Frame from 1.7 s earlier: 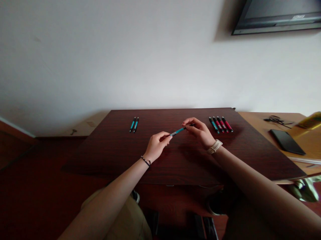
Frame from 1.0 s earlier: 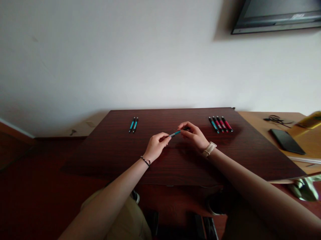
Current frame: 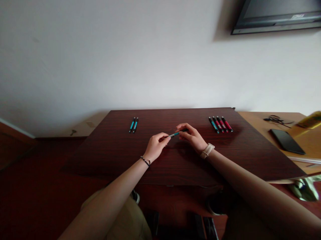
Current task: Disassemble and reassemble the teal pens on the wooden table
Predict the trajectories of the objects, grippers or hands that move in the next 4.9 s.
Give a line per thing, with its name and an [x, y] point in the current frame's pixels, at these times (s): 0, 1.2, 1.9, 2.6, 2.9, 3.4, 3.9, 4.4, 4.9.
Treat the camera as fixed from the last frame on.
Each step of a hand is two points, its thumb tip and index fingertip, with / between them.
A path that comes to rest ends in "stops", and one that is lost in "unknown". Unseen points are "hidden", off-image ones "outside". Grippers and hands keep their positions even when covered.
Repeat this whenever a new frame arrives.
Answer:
right hand: [180, 133]/[178, 129] [179, 133]/[177, 129] [174, 142]/[171, 134] [175, 139]/[172, 130] [174, 140]/[170, 130] [179, 135]/[172, 131] [178, 133]/[178, 134] [178, 134]/[178, 134] [177, 136]/[177, 136]

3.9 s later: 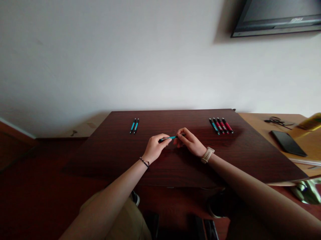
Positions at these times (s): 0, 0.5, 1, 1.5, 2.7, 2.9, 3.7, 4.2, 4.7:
right hand: [179, 135]/[179, 136] [179, 135]/[179, 136] [178, 137]/[178, 137] [177, 135]/[179, 141] [179, 133]/[181, 140] [182, 132]/[181, 133] [182, 132]/[185, 139] [184, 131]/[182, 128] [183, 130]/[185, 138]

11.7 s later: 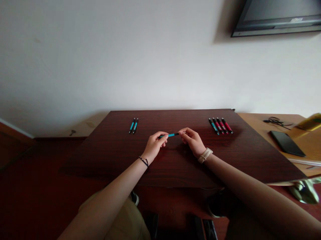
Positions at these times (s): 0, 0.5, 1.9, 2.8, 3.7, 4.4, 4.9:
right hand: [180, 132]/[181, 135] [181, 131]/[184, 137] [179, 133]/[180, 136] [180, 132]/[185, 140] [179, 134]/[178, 134] [178, 133]/[179, 135] [182, 131]/[182, 133]

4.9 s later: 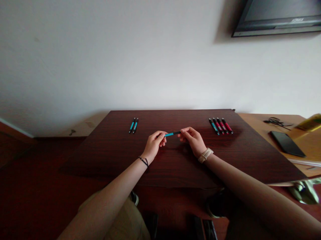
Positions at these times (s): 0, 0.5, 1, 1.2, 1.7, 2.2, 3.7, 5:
teal pen with black grip: [169, 135] [170, 135] [175, 134] [179, 135] [190, 144] [197, 139] [180, 136] [209, 123]
left hand: [165, 133]/[168, 135] [166, 135]/[168, 135] [171, 137]/[174, 134] [174, 139]/[179, 138] [184, 129]/[185, 128] [203, 120]/[202, 123] [178, 119]/[175, 119] [206, 107]/[208, 113]
right hand: [182, 131]/[182, 133] [182, 130]/[183, 134] [182, 130]/[178, 130] [185, 127]/[182, 131] [191, 127]/[190, 137] unknown

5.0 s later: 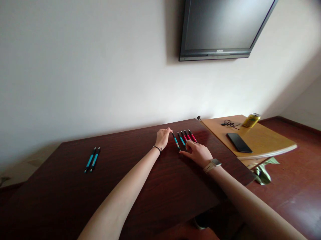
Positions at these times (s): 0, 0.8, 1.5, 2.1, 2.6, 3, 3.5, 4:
left hand: [169, 128]/[173, 132] [174, 128]/[175, 134] [173, 129]/[174, 136] [173, 129]/[173, 136] [166, 136]/[167, 142] [144, 165]/[151, 158] [135, 237]/[148, 192] [146, 212]/[155, 195]
right hand: [181, 152]/[189, 150] [183, 150]/[190, 148] [182, 151]/[189, 148] [182, 150]/[189, 147] [173, 155]/[179, 152] [144, 178]/[143, 162] [122, 220]/[111, 199] [125, 206]/[116, 207]

